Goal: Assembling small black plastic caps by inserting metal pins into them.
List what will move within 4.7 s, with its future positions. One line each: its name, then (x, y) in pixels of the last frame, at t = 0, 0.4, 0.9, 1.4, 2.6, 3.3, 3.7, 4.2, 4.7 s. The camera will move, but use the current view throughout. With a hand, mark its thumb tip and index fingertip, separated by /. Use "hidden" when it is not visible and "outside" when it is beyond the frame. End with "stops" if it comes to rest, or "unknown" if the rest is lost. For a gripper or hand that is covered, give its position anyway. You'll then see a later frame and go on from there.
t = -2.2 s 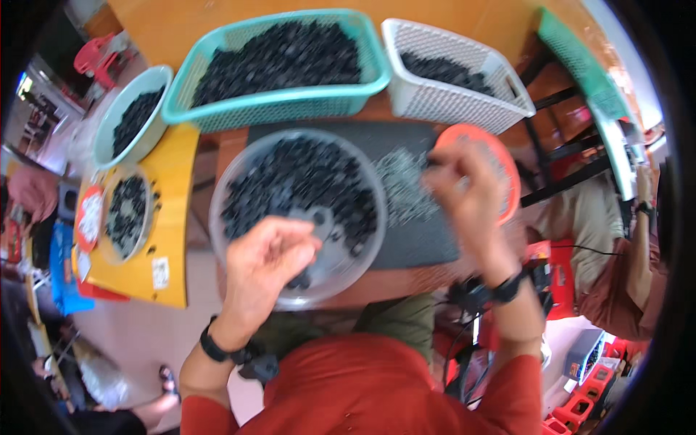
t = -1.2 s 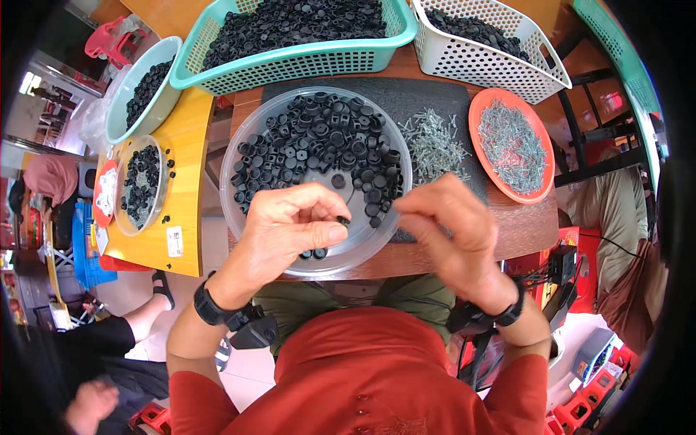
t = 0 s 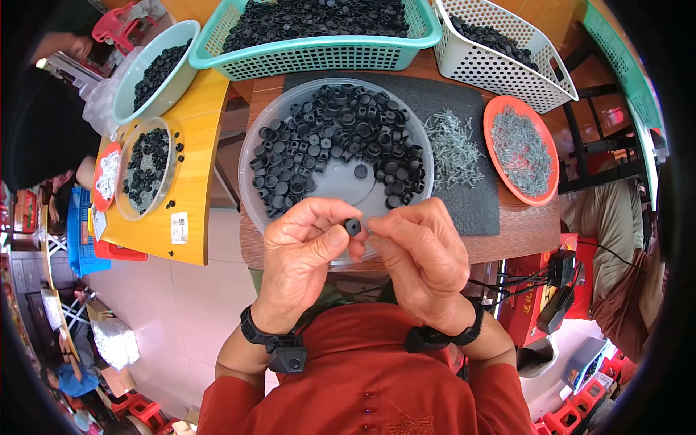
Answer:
thin metal pin: hidden hidden hidden hidden (443, 201) (440, 197) (439, 193) (438, 187) (436, 180)
left hand: (344, 231)/(352, 212) (351, 228)/(357, 209) (352, 232)/(353, 216) (357, 223)/(350, 215) (356, 226)/(350, 216) (354, 226)/(352, 212) (354, 226)/(352, 213) (357, 222)/(354, 213) (360, 225)/(360, 208)
right hand: (378, 238)/(379, 223) (377, 234)/(379, 219) (391, 245)/(383, 226) (463, 202)/(455, 188) (464, 207)/(458, 199) (452, 206)/(451, 196) (446, 204)/(451, 200) (445, 195)/(452, 195) (444, 194)/(448, 181)

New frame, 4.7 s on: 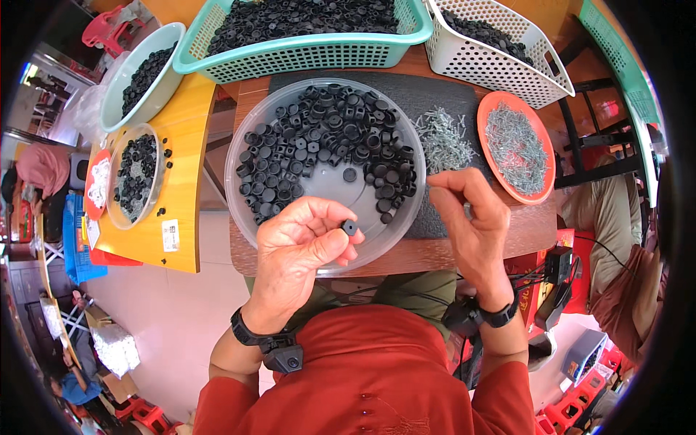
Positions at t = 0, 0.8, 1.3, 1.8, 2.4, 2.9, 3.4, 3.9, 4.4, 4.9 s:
small black plastic cap with hole: (349, 227) (351, 230) (351, 229) (331, 225) (311, 208) (321, 209) (324, 217) (339, 230) stops
round black plastic housing: (349, 174) (349, 174) (349, 174) (349, 174) (339, 190) (334, 221) (353, 217) (364, 222) (357, 225) (358, 224)
thin metal pin: (425, 183) (361, 229) (358, 229) (342, 223) (322, 205) (332, 204) (336, 214) (351, 228) stops
left hand: (346, 234)/(346, 214) (348, 239)/(347, 217) (349, 238)/(348, 216) (331, 232)/(332, 213) (310, 213)/(310, 198) (322, 219)/(320, 200) (321, 227)/(323, 207) (341, 245)/(336, 218) (344, 238)/(336, 219) (345, 238)/(336, 220)
right hand: (434, 196)/(438, 183) (367, 235)/(375, 225) (368, 236)/(376, 226) (366, 222)/(365, 205) (357, 199)/(358, 192) (345, 219)/(346, 211) (357, 229)/(360, 205) (377, 229)/(365, 203) (366, 233)/(364, 206) (372, 229)/(367, 205)

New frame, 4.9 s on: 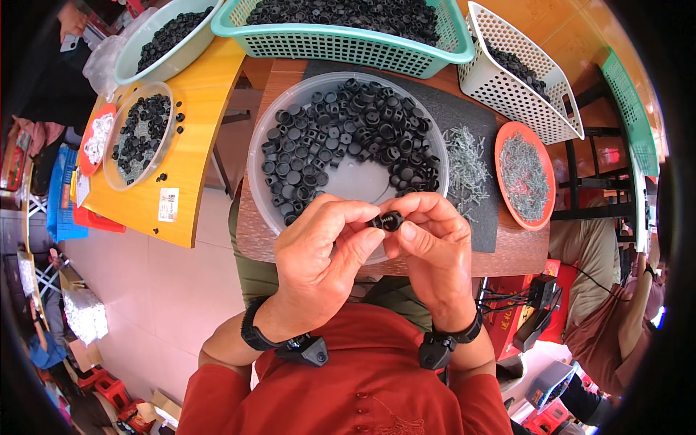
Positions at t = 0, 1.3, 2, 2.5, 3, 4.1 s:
left hand: (376, 233)/(372, 214) (377, 237)/(372, 220) (375, 239)/(370, 223) (380, 247)/(375, 217) (383, 251)/(377, 220) (389, 249)/(381, 223)
right hand: (403, 227)/(400, 204) (400, 231)/(402, 205) (393, 236)/(397, 209) (393, 238)/(397, 218) (398, 235)/(400, 220) (396, 237)/(395, 227)

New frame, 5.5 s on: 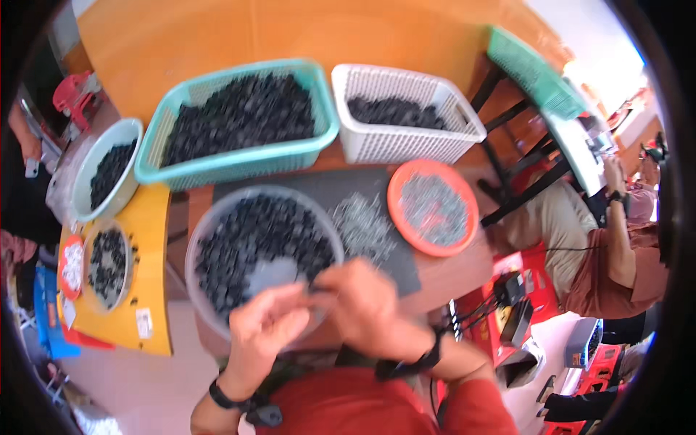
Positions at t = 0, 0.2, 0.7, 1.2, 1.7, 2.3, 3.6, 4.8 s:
left hand: (302, 316)/(299, 289) (270, 307)/(266, 286) (295, 293)/(307, 264) (275, 300)/(284, 272) (289, 289)/(296, 279) (297, 287)/(300, 281) (299, 322)/(297, 299) (295, 324)/(289, 310)
right hand: (322, 300)/(320, 282) (398, 185)/(399, 174) (416, 104)/(420, 82) (434, 188)/(433, 175) (410, 243)/(409, 234) (394, 279)/(396, 273) (320, 316)/(316, 311) (306, 314)/(304, 309)

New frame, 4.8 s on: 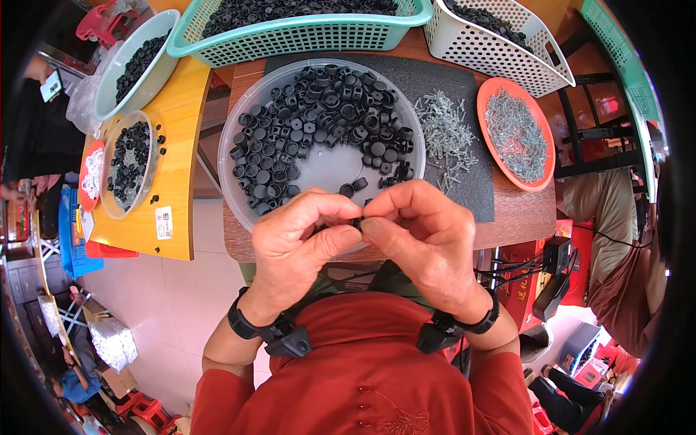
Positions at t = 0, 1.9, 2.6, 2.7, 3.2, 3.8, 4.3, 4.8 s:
small black plastic cap with hole: (357, 223) (328, 196) (349, 212) (349, 211) (348, 211) (352, 217) stops
thin metal pin: hidden (338, 191) (362, 209) (362, 210) hidden hidden hidden hidden
round black plastic housing: hidden (348, 202) (373, 205) (371, 207) (364, 207) (358, 214) stops
left hand: (358, 233)/(353, 212) (320, 201)/(318, 182) (354, 226)/(345, 202) (354, 227)/(346, 204) (352, 224)/(343, 207) (358, 233)/(345, 194) (362, 235)/(347, 197) (366, 238)/(355, 198)
right hand: (375, 221)/(374, 213) (352, 222)/(352, 197) (394, 202)/(367, 190) (392, 205)/(365, 193) (384, 208)/(360, 193) (372, 221)/(357, 199) (372, 219)/(361, 201) (372, 218)/(368, 202)

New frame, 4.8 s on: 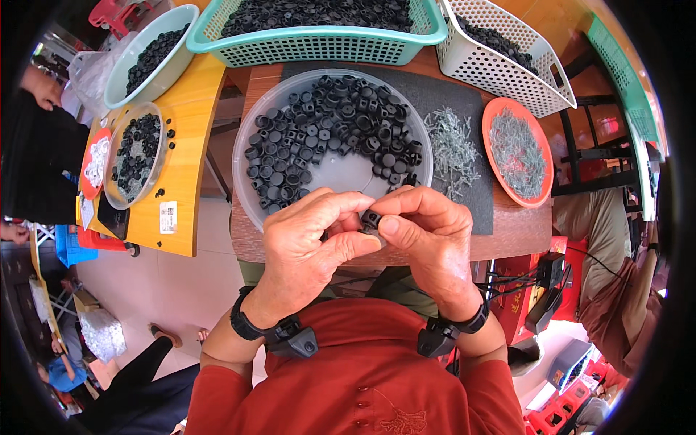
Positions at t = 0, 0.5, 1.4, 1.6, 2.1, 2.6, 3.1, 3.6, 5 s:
small black plastic cap with hole: (368, 221) (372, 228) (374, 228) (372, 232) (367, 239) (364, 234) (377, 234) (548, 68) hidden
round black plastic housing: (372, 220) (375, 227) (377, 227) (375, 232) (369, 239) (366, 234) (378, 235) (549, 68) hidden
left hand: (375, 242)/(367, 204) (377, 247)/(368, 224) (383, 244)/(369, 221) (385, 253)/(365, 226) (385, 257)/(353, 237) (379, 255)/(348, 235) (376, 249)/(370, 235) (339, 207)/(340, 191) (362, 214)/(373, 200)
right hand: (382, 224)/(379, 208) (384, 230)/(380, 219) (386, 231)/(384, 221) (385, 233)/(384, 226) (379, 238)/(377, 235) (380, 249)/(374, 232) (376, 240)/(389, 222) (539, 73)/(544, 67) (463, 200)/(466, 196)

